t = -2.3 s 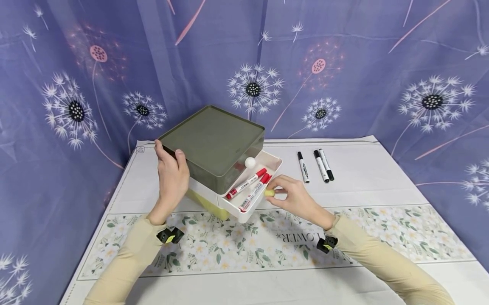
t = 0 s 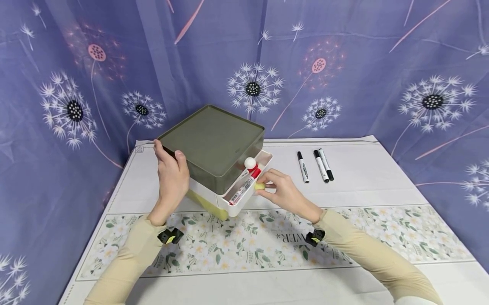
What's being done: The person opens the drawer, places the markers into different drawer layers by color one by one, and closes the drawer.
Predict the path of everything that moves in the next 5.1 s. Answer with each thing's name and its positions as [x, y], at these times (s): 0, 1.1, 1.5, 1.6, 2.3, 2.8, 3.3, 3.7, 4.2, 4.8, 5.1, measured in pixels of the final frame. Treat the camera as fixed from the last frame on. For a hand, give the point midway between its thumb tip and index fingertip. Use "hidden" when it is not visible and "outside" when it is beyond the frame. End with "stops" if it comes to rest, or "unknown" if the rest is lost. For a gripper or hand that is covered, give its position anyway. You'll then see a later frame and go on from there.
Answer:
yellow-green drawer with dark knob: [226, 216] [226, 216] [226, 216] [226, 216] [226, 216] [226, 216] [226, 216] [226, 216] [237, 200] stops
right hand: [259, 190] [254, 187] [252, 185] [251, 184] [248, 182] [248, 182] [250, 187] [247, 190] stops

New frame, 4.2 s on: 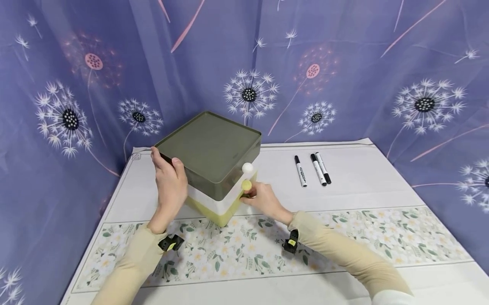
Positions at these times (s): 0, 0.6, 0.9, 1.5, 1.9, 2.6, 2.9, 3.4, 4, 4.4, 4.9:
yellow-green drawer with dark knob: [235, 205] [236, 205] [236, 205] [238, 205] [240, 205] [242, 205] [243, 205] [245, 206] stops
right hand: [245, 197] [245, 198] [246, 198] [249, 200] [251, 201] [254, 204] [256, 204] [257, 206] [260, 208] stops

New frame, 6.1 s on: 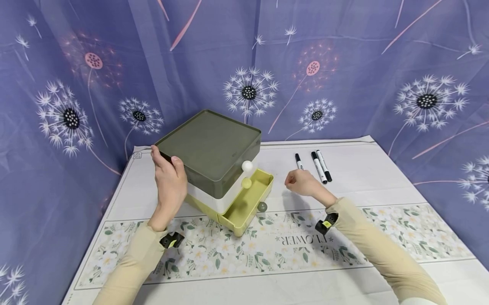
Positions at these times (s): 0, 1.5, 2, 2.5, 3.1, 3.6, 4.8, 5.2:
white marker with black cap: [300, 167] [301, 168] [299, 169] [295, 168] [290, 167] [291, 165] [285, 167] [284, 168]
right hand: [289, 187] [308, 176] [309, 181] [304, 179] [301, 180] [303, 178] [299, 178] [298, 177]

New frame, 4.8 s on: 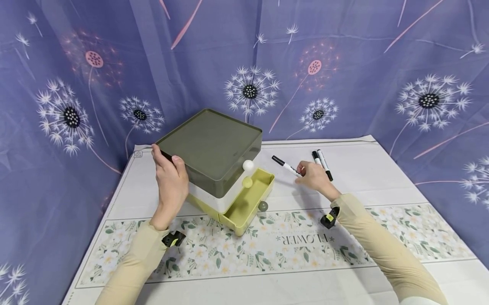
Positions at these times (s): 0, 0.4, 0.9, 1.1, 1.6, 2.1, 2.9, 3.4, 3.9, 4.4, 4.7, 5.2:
white marker with black cap: [287, 167] [285, 168] [284, 171] [282, 172] [279, 173] [275, 173] [272, 176] [269, 182] [262, 193] [254, 201] [252, 208] [251, 211]
right hand: [300, 178] [299, 177] [298, 177] [296, 177] [294, 177] [290, 176] [286, 176] [284, 178] [275, 182] [269, 188] [265, 196] [261, 200]

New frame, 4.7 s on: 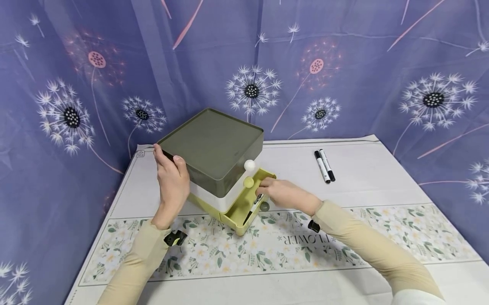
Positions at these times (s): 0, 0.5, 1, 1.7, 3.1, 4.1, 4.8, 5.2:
white marker with black cap: [322, 167] [322, 167] [322, 167] [322, 167] [322, 167] [322, 167] [313, 161] [312, 162]
right hand: [267, 197] [262, 200] [263, 198] [276, 181] [307, 166] [321, 169] stops

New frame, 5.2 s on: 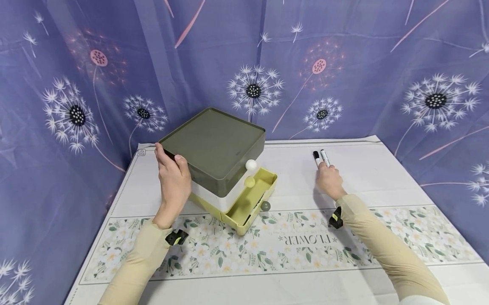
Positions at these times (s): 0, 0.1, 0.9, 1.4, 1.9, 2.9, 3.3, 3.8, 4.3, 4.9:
white marker with black cap: [319, 164] [318, 165] [308, 165] [303, 164] [298, 165] [291, 171] [288, 173] [282, 175] [274, 182] [263, 191]
right hand: [324, 171] [324, 172] [319, 181] [316, 178] [313, 177] [307, 176] [306, 176] [299, 174] [291, 175] [280, 179]

